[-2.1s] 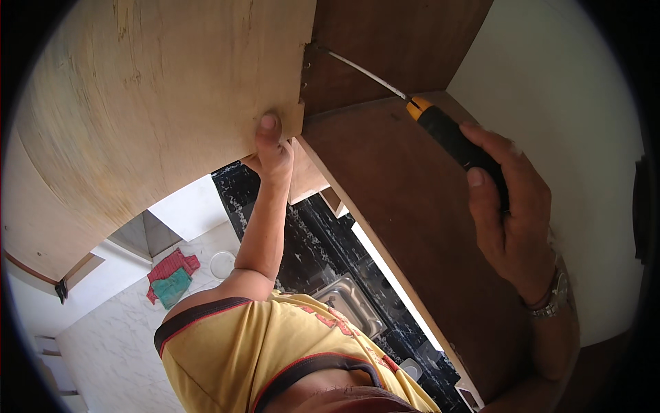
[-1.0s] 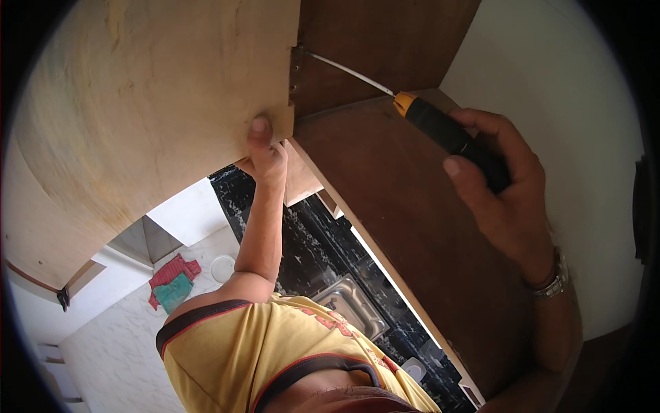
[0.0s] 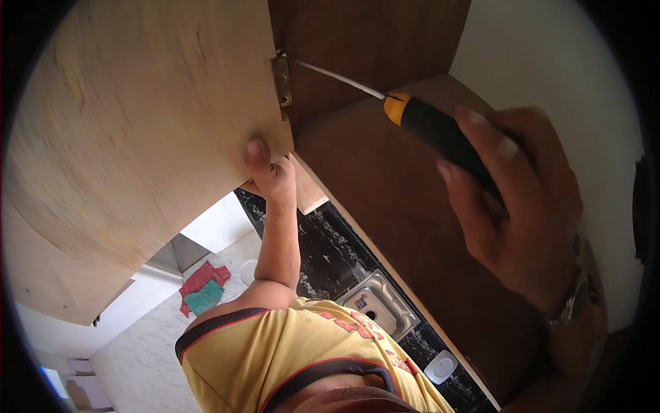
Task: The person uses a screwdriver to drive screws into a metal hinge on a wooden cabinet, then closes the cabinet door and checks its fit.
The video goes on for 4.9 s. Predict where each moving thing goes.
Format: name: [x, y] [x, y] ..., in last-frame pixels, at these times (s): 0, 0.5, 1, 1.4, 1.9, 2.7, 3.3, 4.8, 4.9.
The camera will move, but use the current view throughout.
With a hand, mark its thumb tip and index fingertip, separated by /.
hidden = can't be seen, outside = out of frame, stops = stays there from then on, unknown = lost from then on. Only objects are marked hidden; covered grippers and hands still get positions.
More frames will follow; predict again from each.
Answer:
screwdriver with black and yellow handle: [408, 114] [400, 120] [420, 122] [401, 126] [389, 135] [388, 107] [388, 118] [267, 34] [255, 33]
light plywood cabinet door: [150, 129] [145, 123] [141, 112] [145, 122] [148, 123] [141, 124] [141, 130] [111, 135] [106, 135]
metal hinge: [282, 80] [282, 80] [282, 80] [282, 80] [282, 80] [282, 80] [282, 80] [271, 108] [266, 105]
left hand: [255, 141]/[250, 118] [247, 142]/[250, 117] [253, 138]/[251, 115] [252, 144]/[246, 118] [252, 139]/[244, 116] [254, 132]/[246, 112] [259, 134]/[252, 113] [225, 170]/[232, 134] [223, 169]/[227, 132]
right hand: [459, 162]/[458, 107] [447, 175]/[434, 126] [446, 167]/[436, 112] [432, 177]/[432, 120] [413, 184]/[410, 137] [411, 155]/[401, 114] [428, 156]/[399, 105] [286, 85]/[293, 71] [280, 86]/[287, 69]

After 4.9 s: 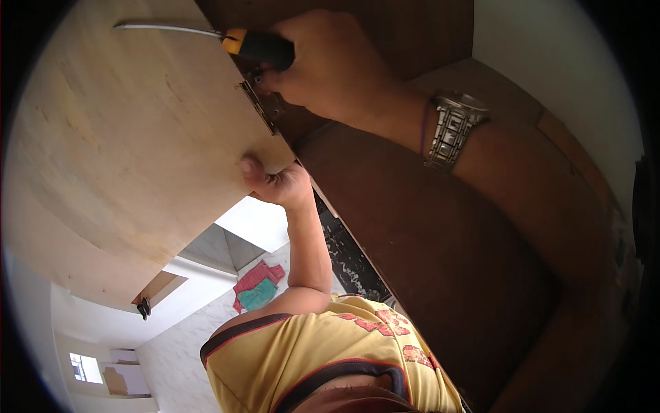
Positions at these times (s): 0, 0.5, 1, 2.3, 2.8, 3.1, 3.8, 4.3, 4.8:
screwdriver with black and yellow handle: [239, 42] [242, 45] [243, 41] [243, 72] [239, 73] [235, 77] stops
light plywood cabinet door: [137, 139] [138, 144] [132, 146] [130, 147] [129, 150] [130, 150] [133, 154] [135, 149] [138, 154]
metal hinge: [263, 101] [260, 99] [254, 93] [258, 119] [251, 120] [249, 122] [247, 120] [257, 121] [248, 119]
left hand: [239, 161]/[242, 129] [243, 146]/[237, 123] [243, 141]/[234, 124] [237, 163]/[235, 133] [238, 169]/[237, 146] [232, 171]/[238, 146] [228, 172]/[237, 148] [239, 168]/[244, 145] [240, 165]/[242, 143]
right hand: [271, 83]/[278, 67] [274, 73]/[279, 68] [265, 67]/[277, 67] [262, 102]/[268, 91] [257, 105]/[263, 92] [255, 109]/[258, 101] [254, 104]/[258, 95] [264, 112]/[274, 102] [261, 113]/[269, 104]

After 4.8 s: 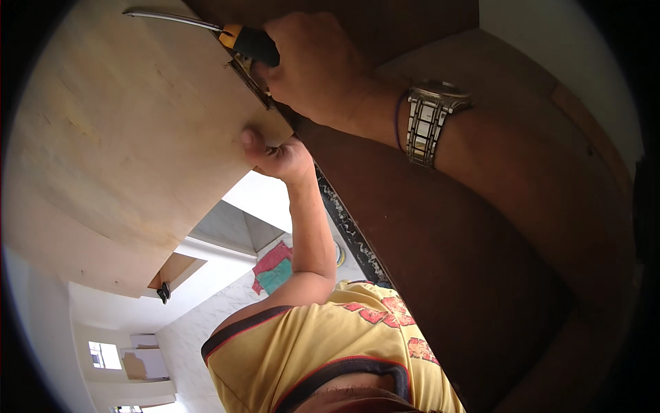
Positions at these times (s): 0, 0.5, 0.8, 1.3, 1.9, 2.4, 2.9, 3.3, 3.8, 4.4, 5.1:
screwdriver with black and yellow handle: [235, 38] [255, 40] [252, 39] [271, 43] [303, 33] [318, 48] [315, 34] [319, 38] [426, 25] [393, 75] [389, 72]
light plywood cabinet door: [134, 132] [139, 128] [141, 127] [152, 125] [169, 121] [187, 126] [188, 127] [184, 118] [196, 131] [201, 140] [205, 141]
metal hinge: [252, 81] [259, 79] [261, 77] [272, 83] [303, 70] [316, 68] [315, 58] stops
left hand: [247, 134]/[249, 112] [246, 130]/[254, 104] [243, 130]/[258, 106] [295, 116]/[264, 98] [331, 108]/[297, 88] [334, 90]/[313, 79] [345, 119]/[337, 89] [337, 116]/[335, 99] [354, 113]/[345, 109] [351, 110]/[343, 102] [350, 112]/[343, 103]
right hand: [266, 72]/[275, 63] [270, 76]/[289, 69] [271, 78]/[291, 63] [281, 81]/[300, 62] [314, 62]/[325, 49] [317, 52]/[327, 42] [320, 51]/[328, 41] [322, 50]/[330, 40] [437, 49]/[438, 30] [420, 87]/[403, 62] [421, 76]/[420, 61]

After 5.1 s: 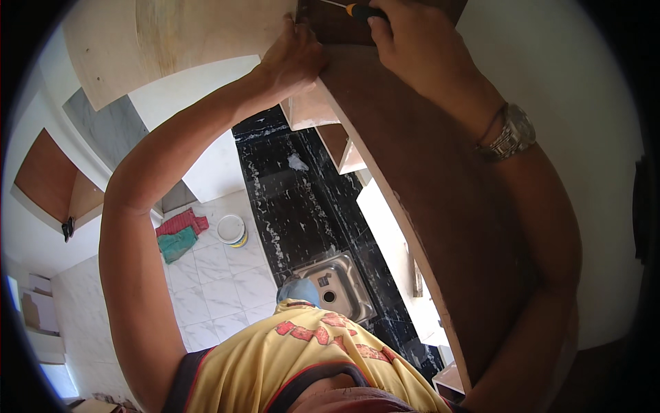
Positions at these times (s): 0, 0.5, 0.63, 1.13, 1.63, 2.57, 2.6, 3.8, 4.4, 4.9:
screwdriver with black and yellow handle: [356, 10] [372, 1] outside [349, 1] [346, 5] [332, 10] [331, 10] [346, 4] stops
light plywood cabinet door: [175, 36] [180, 33] [183, 30] [193, 16] [193, 6] [184, 6] [183, 5] [183, 5] [179, 2] outside
metal hinge: [303, 9] [301, 9] [305, 7] [302, 2] [298, 2] stops
right hand: [380, 19]/[384, 13] outside outside [364, 10]/[369, 2] [362, 31]/[365, 11] [362, 38]/[360, 5] [361, 33]/[363, 4] [373, 19]/[364, 18] [365, 24]/[366, 4] [362, 28]/[358, 1]

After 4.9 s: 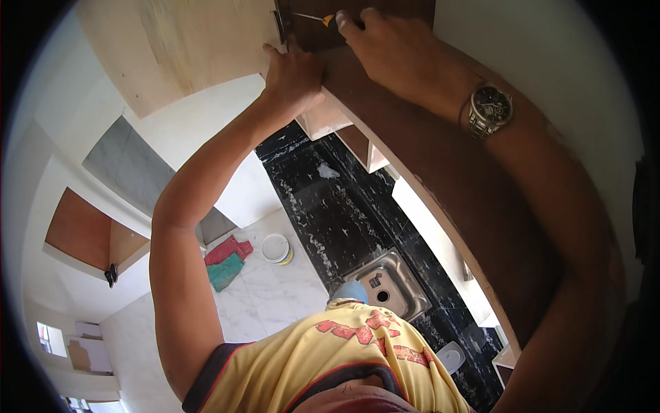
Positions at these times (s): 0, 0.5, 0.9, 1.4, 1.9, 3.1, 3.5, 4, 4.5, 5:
screwdriver with black and yellow handle: [330, 21] [321, 20] [324, 18] [323, 21] [313, 18] [333, 23] [324, 19] [315, 16] [324, 14] [337, 12]
light plywood cabinet door: [180, 43] [181, 46] [180, 48] [188, 56] [194, 67] [205, 67] [201, 66] [198, 66] [201, 61] [205, 64]
right hand: [356, 40]/[343, 14] [350, 41]/[346, 21] [358, 29]/[353, 14] [350, 40]/[339, 17] [342, 37]/[326, 14] [353, 34]/[341, 12] [351, 38]/[333, 16] [356, 35]/[319, 10] [358, 22]/outside [352, 13]/outside

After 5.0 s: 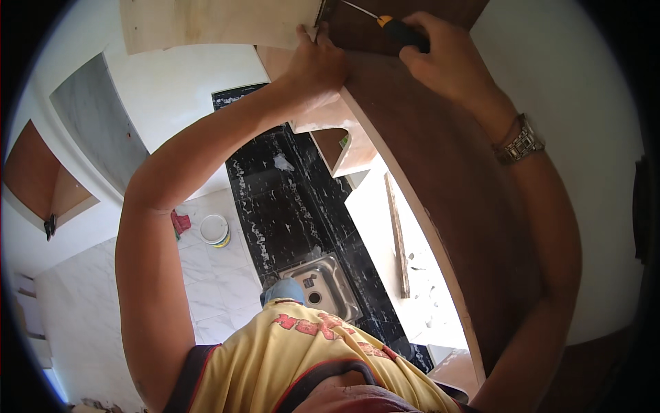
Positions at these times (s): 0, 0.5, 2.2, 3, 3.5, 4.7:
screwdriver with black and yellow handle: [390, 26] [387, 22] [385, 22] [379, 18] [375, 28] [360, 35]
light plywood cabinet door: [217, 23] [218, 26] [213, 29] outside outside outside
metal hinge: [325, 11] [321, 15] [320, 17] [324, 9] [316, 11] [311, 9]
right hand: [405, 34]/[401, 17] [408, 37]/[401, 30] [407, 21]/[399, 14] [395, 34]/[382, 4] [381, 41]/[372, 14] [367, 52]/[364, 30]

